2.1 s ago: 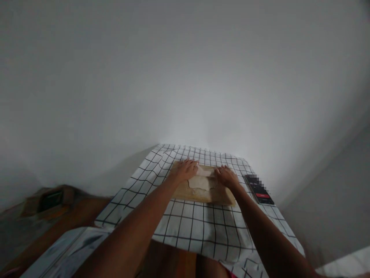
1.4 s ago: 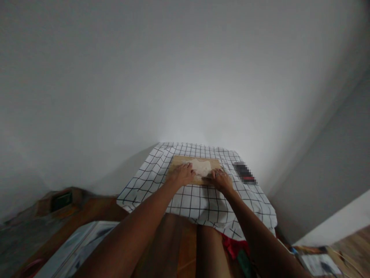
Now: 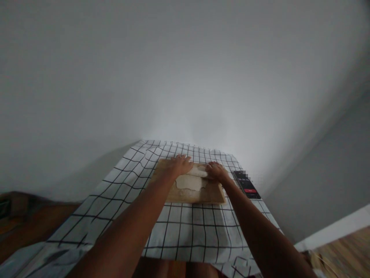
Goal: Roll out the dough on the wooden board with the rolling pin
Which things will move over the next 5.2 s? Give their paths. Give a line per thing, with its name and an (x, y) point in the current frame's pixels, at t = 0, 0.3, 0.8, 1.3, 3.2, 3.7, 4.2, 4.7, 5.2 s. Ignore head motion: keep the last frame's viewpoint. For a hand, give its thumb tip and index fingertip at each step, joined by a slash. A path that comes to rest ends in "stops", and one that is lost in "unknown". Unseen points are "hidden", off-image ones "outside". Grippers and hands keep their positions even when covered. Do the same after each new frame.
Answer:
wooden rolling pin: (199, 172) (199, 178) (194, 199) (198, 184) (197, 169) (194, 186) (195, 186) (199, 173) (198, 167)
right hand: (209, 169)/(208, 168) (210, 178)/(208, 175) (209, 192)/(207, 188) (209, 179)/(208, 180) (196, 167)/(195, 167) (202, 185)/(200, 182) (203, 187)/(203, 182) (210, 165)/(209, 167) (211, 160)/(211, 160)

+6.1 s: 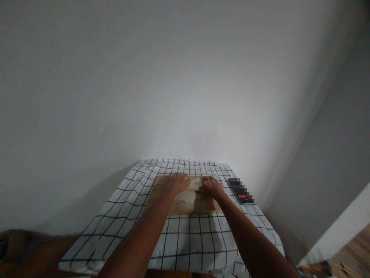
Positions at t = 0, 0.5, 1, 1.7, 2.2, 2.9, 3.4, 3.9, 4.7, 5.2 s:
wooden rolling pin: (195, 186) (195, 193) (199, 179) (206, 174) (206, 175) (203, 176) (202, 177) (194, 182) (194, 188) (195, 186)
flat sheet of dough: (187, 195) (187, 195) (187, 195) (195, 193) (188, 193) (180, 196) stops
left hand: (188, 180)/(187, 177) (186, 191)/(187, 187) (175, 184)/(179, 179) (192, 190)/(194, 182) (189, 184)/(183, 178) (181, 185)/(183, 178) (181, 204)/(184, 189) (177, 187)/(179, 180) (188, 179)/(187, 174) (187, 177)/(185, 172)

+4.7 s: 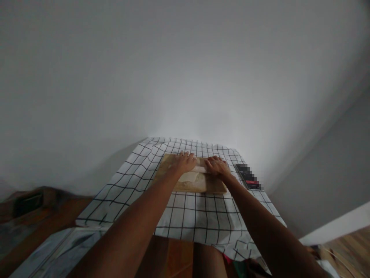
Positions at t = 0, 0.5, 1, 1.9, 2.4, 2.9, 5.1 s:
wooden rolling pin: (200, 169) (202, 167) (203, 176) (205, 167) (204, 166) (205, 178) (202, 167)
left hand: (195, 159)/(194, 155) (194, 157)/(192, 153) (193, 166)/(193, 159) (197, 157)/(194, 152) (195, 155)/(193, 152) (192, 171)/(195, 169) (196, 161)/(197, 159)

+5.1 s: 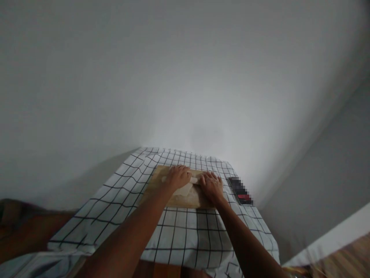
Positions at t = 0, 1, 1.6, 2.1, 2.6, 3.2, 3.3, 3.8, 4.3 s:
wooden rolling pin: (195, 180) (190, 184) (190, 174) (188, 170) (189, 173) (190, 186) (190, 186) (190, 185) (195, 177)
left hand: (189, 174)/(190, 171) (178, 185)/(180, 180) (180, 163)/(180, 159) (184, 155)/(181, 154) (182, 166)/(182, 163) (178, 185)/(181, 177) (178, 186)/(180, 178) (180, 182)/(181, 176) (188, 167)/(186, 165)
right hand: (202, 177)/(201, 178) (199, 187)/(203, 184) (199, 166)/(199, 169) (198, 162)/(200, 164) (201, 169)/(200, 171) (202, 186)/(201, 186) (202, 187)/(201, 187) (203, 183)/(203, 184) (190, 170)/(191, 172)

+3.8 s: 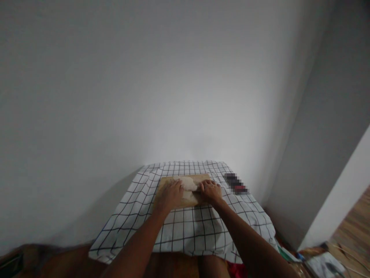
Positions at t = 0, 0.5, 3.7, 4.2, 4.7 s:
wooden rolling pin: (191, 188) (195, 180) (194, 175) stops
left hand: (182, 187)/(182, 182) (187, 173)/(186, 172) (186, 168)/(182, 170) (191, 167)/(187, 175) (191, 168)/(188, 175)
right hand: (201, 184)/(202, 185) (190, 175)/(191, 177) (202, 171)/(204, 170) (202, 170)/(203, 171) unknown

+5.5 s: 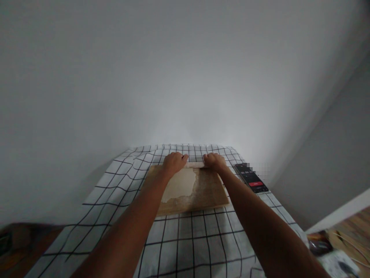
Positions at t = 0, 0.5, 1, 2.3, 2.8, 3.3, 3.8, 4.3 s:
flat sheet of dough: (179, 184) (179, 184) (179, 184) (179, 184) (179, 184) (182, 180) (184, 184) (193, 190)
left hand: (187, 155)/(181, 161) (186, 156)/(181, 162) (186, 156)/(182, 162) (183, 168)/(185, 165) (170, 169)/(174, 164) (189, 198)/(187, 178) (191, 207)/(191, 183) (189, 206)/(198, 195)

